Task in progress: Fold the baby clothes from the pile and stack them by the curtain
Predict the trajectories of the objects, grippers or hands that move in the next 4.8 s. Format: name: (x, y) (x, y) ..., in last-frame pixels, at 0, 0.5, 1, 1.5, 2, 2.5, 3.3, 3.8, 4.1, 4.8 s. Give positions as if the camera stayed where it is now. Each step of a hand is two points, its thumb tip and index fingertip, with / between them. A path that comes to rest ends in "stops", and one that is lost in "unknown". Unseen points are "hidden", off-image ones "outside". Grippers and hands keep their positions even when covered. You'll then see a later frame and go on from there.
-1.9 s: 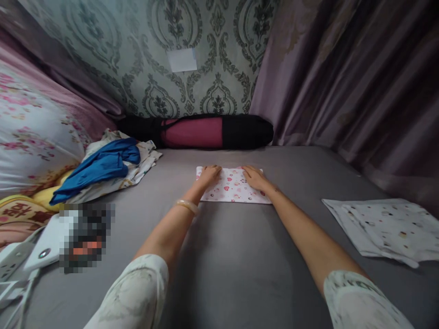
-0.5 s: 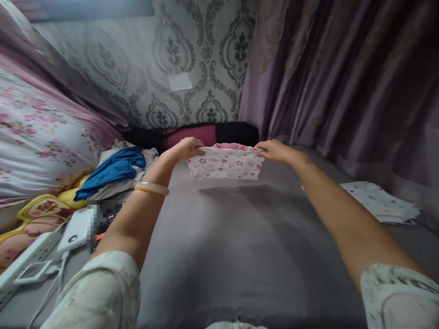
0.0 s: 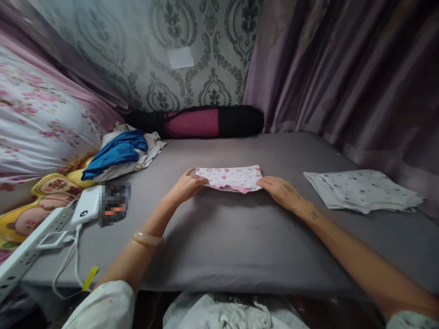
left hand: (204, 185)/(210, 184) (194, 202)/(207, 193) (231, 187)/(228, 177) (229, 182)/(228, 176) (228, 179)/(225, 171) (223, 179)/(217, 171) (207, 176)/(203, 171) (205, 176)/(202, 171) (206, 176)/(202, 170) (204, 182)/(202, 172)
right hand: (266, 188)/(255, 186) (265, 195)/(257, 196) (233, 187)/(230, 176) (234, 181)/(230, 175) (232, 180)/(229, 171) (239, 178)/(239, 171) (252, 174)/(255, 168) (250, 174)/(252, 168) (249, 174)/(251, 168) (227, 181)/(230, 172)

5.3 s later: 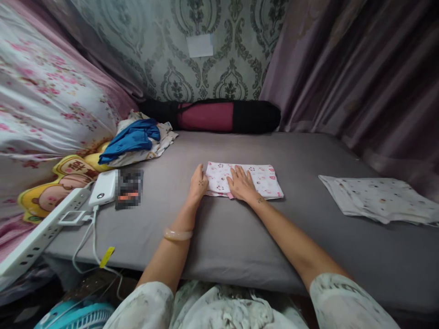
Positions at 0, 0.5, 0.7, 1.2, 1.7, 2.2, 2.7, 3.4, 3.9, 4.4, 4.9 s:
left hand: (203, 173)/(204, 164) (199, 173)/(202, 165) (200, 173)/(202, 165) (200, 173)/(202, 165) (201, 173)/(202, 165) (213, 179)/(218, 170) (223, 181)/(222, 173) (224, 184)/(222, 174) (219, 180)/(217, 173) (214, 175)/(208, 181) (222, 170)/(217, 171)
right hand: (229, 177)/(232, 168) (220, 175)/(224, 166) (220, 176)/(223, 167) (210, 173)/(213, 165) (204, 173)/(206, 165) (223, 172)/(228, 164) (235, 174)/(239, 166) (250, 176)/(251, 168) (263, 173)/(264, 168) (272, 177)/(276, 182) (270, 181)/(273, 183)

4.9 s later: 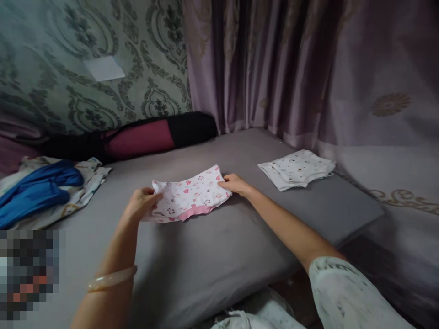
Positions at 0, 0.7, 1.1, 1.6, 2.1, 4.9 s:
white baby shirt with pink print and pink collar: (189, 196) (288, 158) (303, 152) (302, 156) (301, 159) (279, 168)
left hand: (165, 194)/(161, 197) (261, 160)/(259, 153) (277, 160)/(271, 153) (281, 166)/(272, 161) (281, 169)/(263, 163) (58, 208)/(62, 204)
right hand: (216, 186)/(220, 186) (316, 148)/(310, 147) (329, 140)/(325, 138) (330, 145)/(325, 142) unknown

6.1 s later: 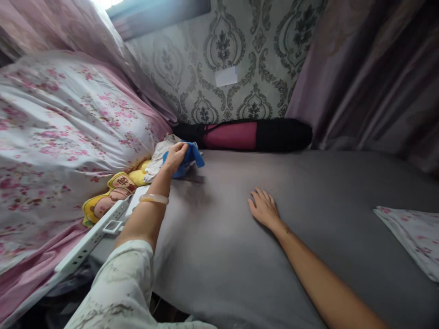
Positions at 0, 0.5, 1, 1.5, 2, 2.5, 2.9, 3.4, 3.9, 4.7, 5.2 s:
blue Pepsi T-shirt: (187, 158) (224, 185) (245, 190) (274, 206) (267, 207) (263, 208) (267, 208) (266, 207) (260, 190) (278, 170) (275, 143)
left hand: (188, 145)/(191, 148) (264, 180)/(260, 182) (240, 207)/(243, 190) (240, 187)/(238, 183) (247, 187)/(242, 192) (239, 189)/(238, 192) (244, 196)/(242, 194) (240, 186)/(239, 189) (233, 163)/(231, 164) (233, 91)/(221, 89) (235, 87)/(228, 86)
right hand: (251, 200)/(250, 193) (255, 188)/(253, 180) (279, 179)/(273, 174) (303, 193)/(298, 194) (306, 199)/(295, 196) (287, 197)/(280, 195) (295, 190)/(292, 194) (294, 190)/(292, 193) (315, 165)/(306, 165) (362, 74)/(353, 81) (347, 75)/(345, 82)

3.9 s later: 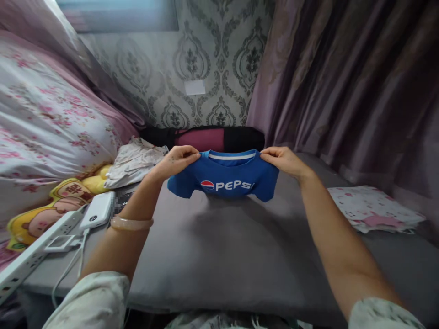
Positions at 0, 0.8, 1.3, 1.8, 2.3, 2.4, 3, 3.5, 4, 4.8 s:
blue Pepsi T-shirt: (225, 177) (237, 159) (235, 141) (237, 147) (233, 144) (230, 155) (230, 223) (228, 210) stops
left hand: (203, 157)/(201, 158) (199, 100)/(191, 98) (201, 97)/(196, 96) (202, 96)/(200, 95) (167, 56)/(173, 60) (170, 68)/(174, 71) (206, 174)/(206, 175) (207, 167)/(207, 168) (211, 166)/(210, 168) (234, 184)/(234, 186)
right hand: (260, 156)/(256, 157) (273, 99)/(272, 102) (270, 98)/(271, 102) (280, 95)/(276, 103) (316, 78)/(300, 78) (305, 77)/(290, 79) (246, 172)/(245, 174) (243, 169)/(242, 171) (239, 166)/(239, 169) (260, 176)/(263, 181)

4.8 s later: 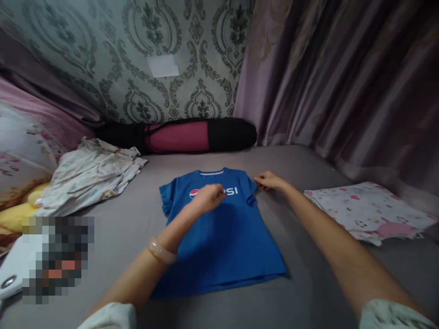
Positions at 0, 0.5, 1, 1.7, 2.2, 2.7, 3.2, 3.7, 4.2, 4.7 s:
blue Pepsi T-shirt: (216, 226) (215, 227) (214, 226) (216, 228) (220, 225) (220, 226) (218, 226) (218, 226) (221, 220) (226, 222)
left hand: (224, 197)/(223, 198) (288, 281)/(276, 259) (280, 270)/(278, 270) (284, 266)/(285, 260) (289, 273)/(290, 273) (282, 274)/(287, 273) (283, 280)/(288, 278) (300, 301)/(295, 295) (159, 191)/(158, 191) (168, 188)/(166, 188)

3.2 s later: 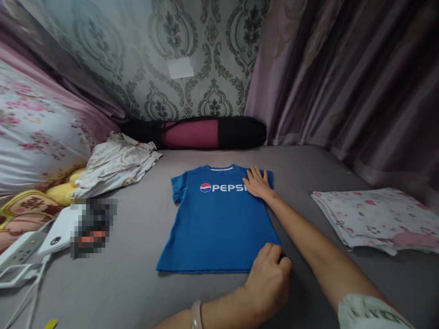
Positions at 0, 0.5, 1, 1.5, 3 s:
blue Pepsi T-shirt: (221, 217) (221, 217) (226, 214) (230, 217) (229, 219)
left hand: (281, 273)/(286, 273) (296, 295)/(291, 289) (170, 181)/(170, 182) (179, 180)/(177, 180) (174, 172)/(174, 174)
right hand: (243, 178)/(246, 170) (231, 176)/(233, 168) (194, 204)/(196, 191) (176, 231)/(184, 212) (169, 238)/(176, 217)

